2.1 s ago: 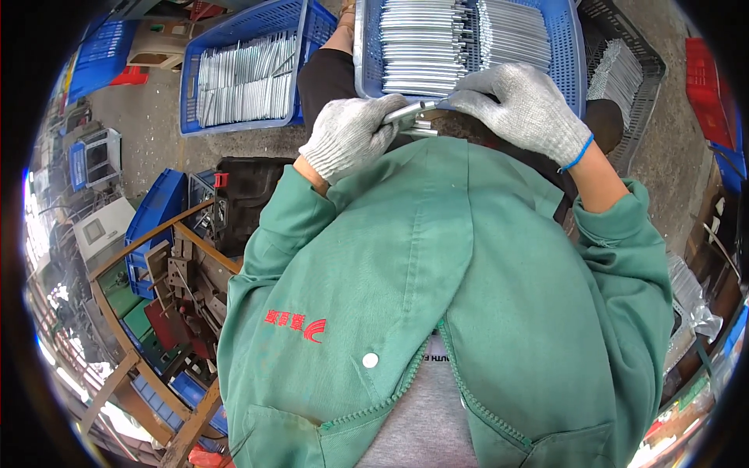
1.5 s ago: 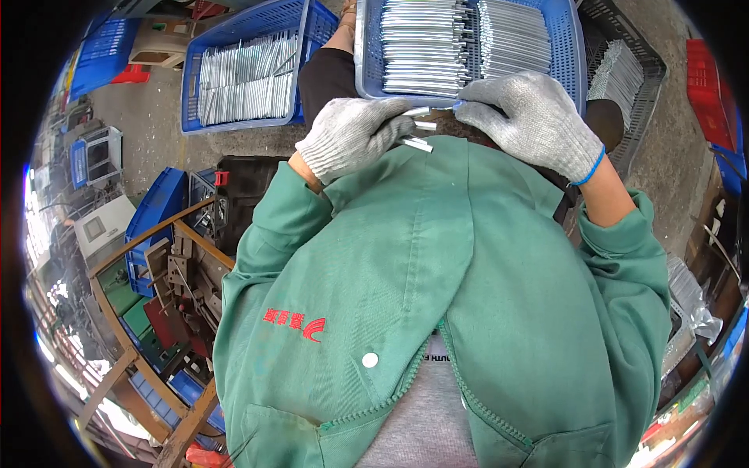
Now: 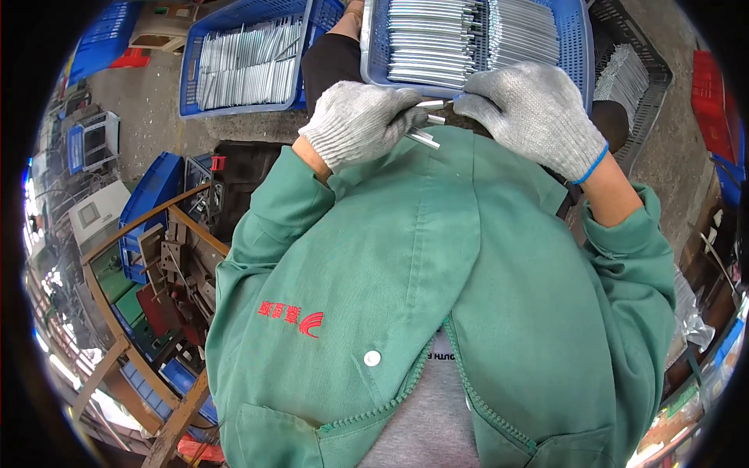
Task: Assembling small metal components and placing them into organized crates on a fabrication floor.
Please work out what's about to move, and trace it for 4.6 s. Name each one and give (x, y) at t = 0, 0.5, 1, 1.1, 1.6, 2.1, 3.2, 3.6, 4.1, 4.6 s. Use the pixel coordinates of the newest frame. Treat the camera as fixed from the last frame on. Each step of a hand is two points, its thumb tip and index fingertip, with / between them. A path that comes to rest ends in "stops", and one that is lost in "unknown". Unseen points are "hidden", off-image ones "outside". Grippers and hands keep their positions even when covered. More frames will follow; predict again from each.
blue-handled deburring tool: (470, 99) (472, 99) (469, 98) (468, 92) (492, 76) (534, 127) (522, 131) (500, 36) (481, 27) (485, 21)
small bunch of silver metal tubes: (410, 119) (409, 119) (409, 118) (408, 120) (411, 101) (434, 49) (431, 15) hidden hidden hidden
left hand: (416, 111)/(410, 106) (414, 113)/(411, 106) (410, 111)/(405, 103) (411, 112)/(404, 106) (415, 97)/(410, 89) (436, 56)/(434, 42) (427, 50)/(452, 18) (431, 44)/(440, 4) (391, 22)/(362, 7) (399, 17)/(369, 1)
right hand: (471, 101)/(482, 101) (470, 101)/(479, 103) (466, 97)/(475, 94) (465, 94)/(474, 93) (481, 77)/(481, 84) (536, 127)/(526, 139) (519, 125)/(514, 134) (496, 45)/(488, 35) (469, 38)/(469, 39) (478, 33)/(478, 30)

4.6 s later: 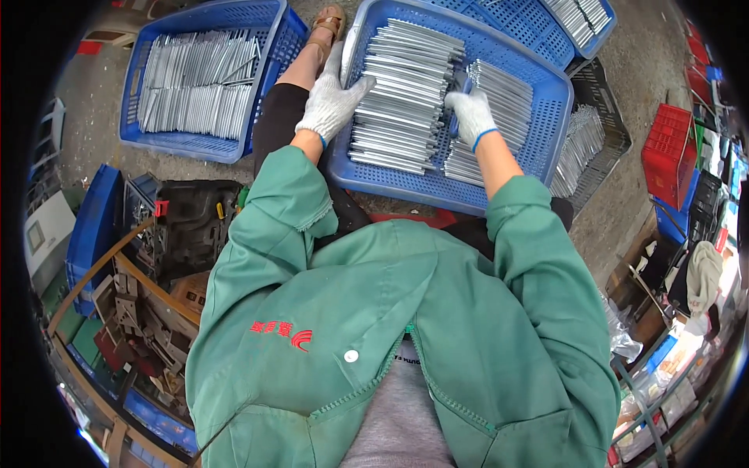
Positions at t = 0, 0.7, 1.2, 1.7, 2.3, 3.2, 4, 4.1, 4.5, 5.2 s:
blue-handled deburring tool: (459, 88) (444, 149) (459, 155) (514, 240) (506, 238) (450, 155) (445, 197) (445, 209) (429, 232) (430, 233)
bundle of silver metal tubes: hidden hidden hidden (470, 166) (478, 179) (378, 200) (347, 189) (335, 197) (324, 211) (331, 214)
right hand: (448, 101)/(448, 95) (432, 145)/(429, 135) (455, 149)/(455, 143) (510, 222)/(506, 201) (503, 219)/(498, 200) (436, 141)/(430, 136) (442, 200)/(438, 183) (439, 214)/(437, 196) (423, 239)/(420, 222) (425, 241)/(424, 225)

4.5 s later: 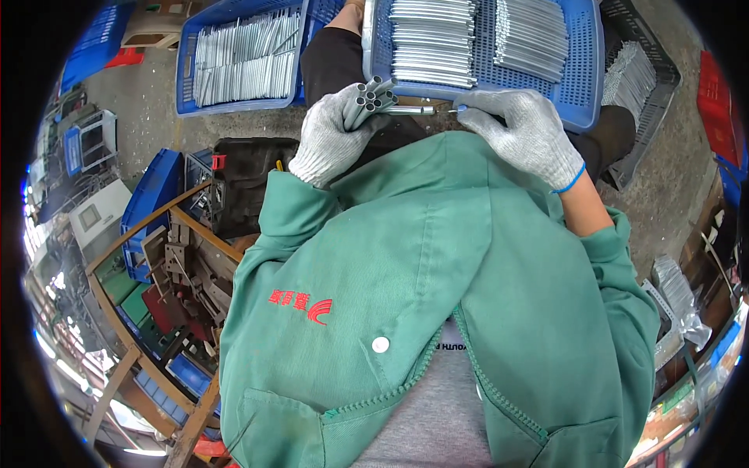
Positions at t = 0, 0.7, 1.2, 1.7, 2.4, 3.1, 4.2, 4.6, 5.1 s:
blue-handled deburring tool: (475, 112) (475, 113) (475, 116) (474, 123) (473, 112) (506, 93) (497, 119) (497, 122) (491, 126)
bundle of silver metal tubes: (365, 106) (373, 110) (373, 114) (376, 120) (372, 121) (416, 71) (400, 105) (396, 103) (397, 111)
left hand: (382, 122)/(383, 104) (385, 130)/(387, 107) (383, 131)/(385, 111) (379, 127)/(388, 110) (375, 127)/(384, 109) (410, 81)/(409, 67) (405, 106)/(425, 90) (403, 108)/(418, 90) (410, 115)/(426, 96)
right hand: (469, 115)/(464, 106) (471, 118)/(469, 108) (472, 123)/(467, 101) (465, 129)/(464, 116) (471, 121)/(469, 103) (502, 105)/(501, 92) (494, 121)/(492, 111) (494, 127)/(494, 112) (490, 126)/(490, 113)

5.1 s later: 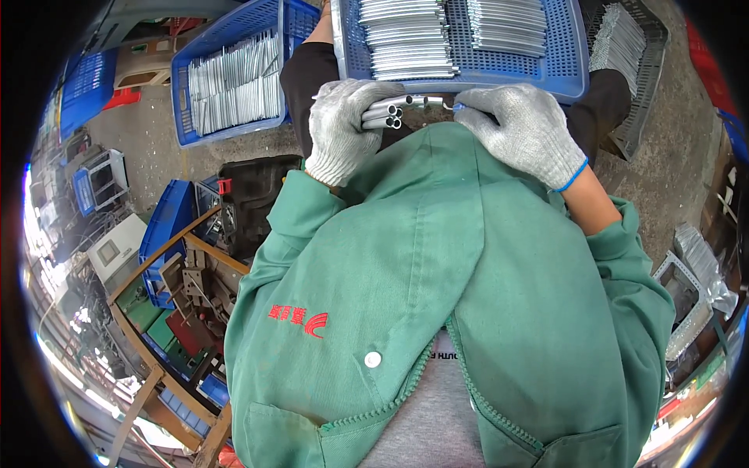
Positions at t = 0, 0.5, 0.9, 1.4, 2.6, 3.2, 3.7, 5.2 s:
blue-handled deburring tool: (472, 111) (469, 111) (471, 99) (491, 76) (480, 102) (481, 91) (481, 90) (488, 91)
bundle of silver metal tubes: (374, 112) (374, 117) (373, 116) (391, 75) (393, 88) (394, 98) (392, 98) (394, 74)
left hand: (389, 114)/(400, 93) (388, 115)/(397, 97) (381, 115)/(398, 95) (389, 80)/(396, 64) (398, 99)/(405, 84) (410, 101)/(411, 83) (404, 101)/(410, 84) (407, 91)/(408, 67)
right hand: (470, 111)/(469, 98) (467, 112)/(467, 101) (466, 104)/(467, 95) (483, 76)/(482, 70) (474, 104)/(474, 98) (477, 97)/(477, 87) (476, 96)/(474, 89) (485, 93)/(485, 87)

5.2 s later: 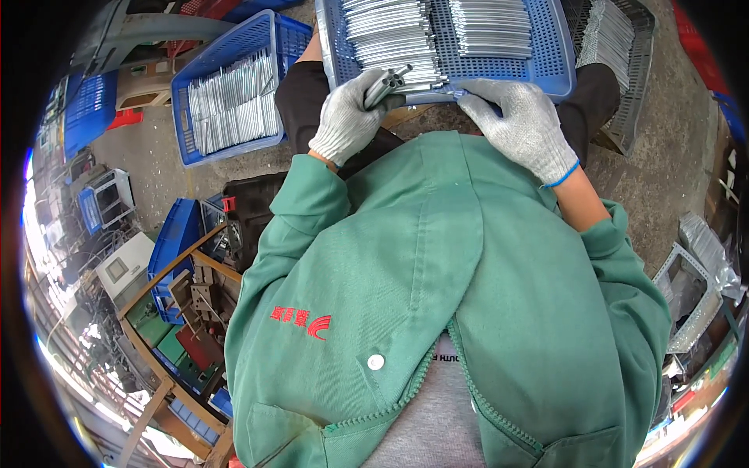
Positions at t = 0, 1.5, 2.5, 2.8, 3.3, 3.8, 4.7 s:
bundle of silver metal tubes: (382, 89) (382, 128) (398, 68) (384, 81) (386, 106) (387, 113) (383, 111)
left hand: (395, 104)/(395, 81) (397, 124)/(404, 110) (397, 73)/(398, 61) (395, 89)/(392, 79) (394, 116)/(399, 103) (403, 115)/(404, 96) (393, 116)/(401, 97)
right hand: (468, 101)/(469, 94) (462, 111)/(462, 103) (480, 101)/(485, 93) (474, 102)/(475, 98) (468, 112)/(468, 108) (469, 111)/(470, 112) (461, 117)/(461, 107)

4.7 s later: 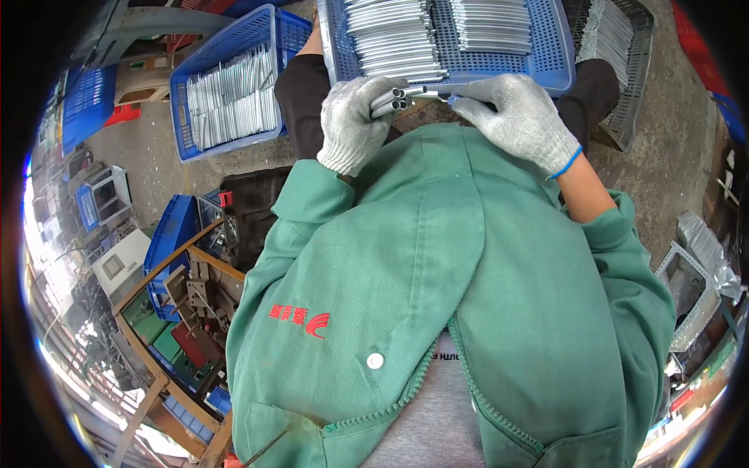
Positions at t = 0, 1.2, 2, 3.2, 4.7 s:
blue-handled deburring tool: (468, 102) (477, 93) (476, 96) (484, 80) (469, 100)
bundle of silver metal tubes: (384, 102) (386, 86) (393, 105) (395, 73) (393, 106)
left hand: (394, 107)/(402, 87) (388, 92)/(399, 81) (396, 110)/(416, 87) (396, 76)/(399, 60) (405, 106)/(423, 90)
right hand: (462, 108)/(463, 99) (476, 98)/(478, 95) (477, 97)/(475, 94) (474, 81)/(482, 73) (469, 102)/(469, 86)

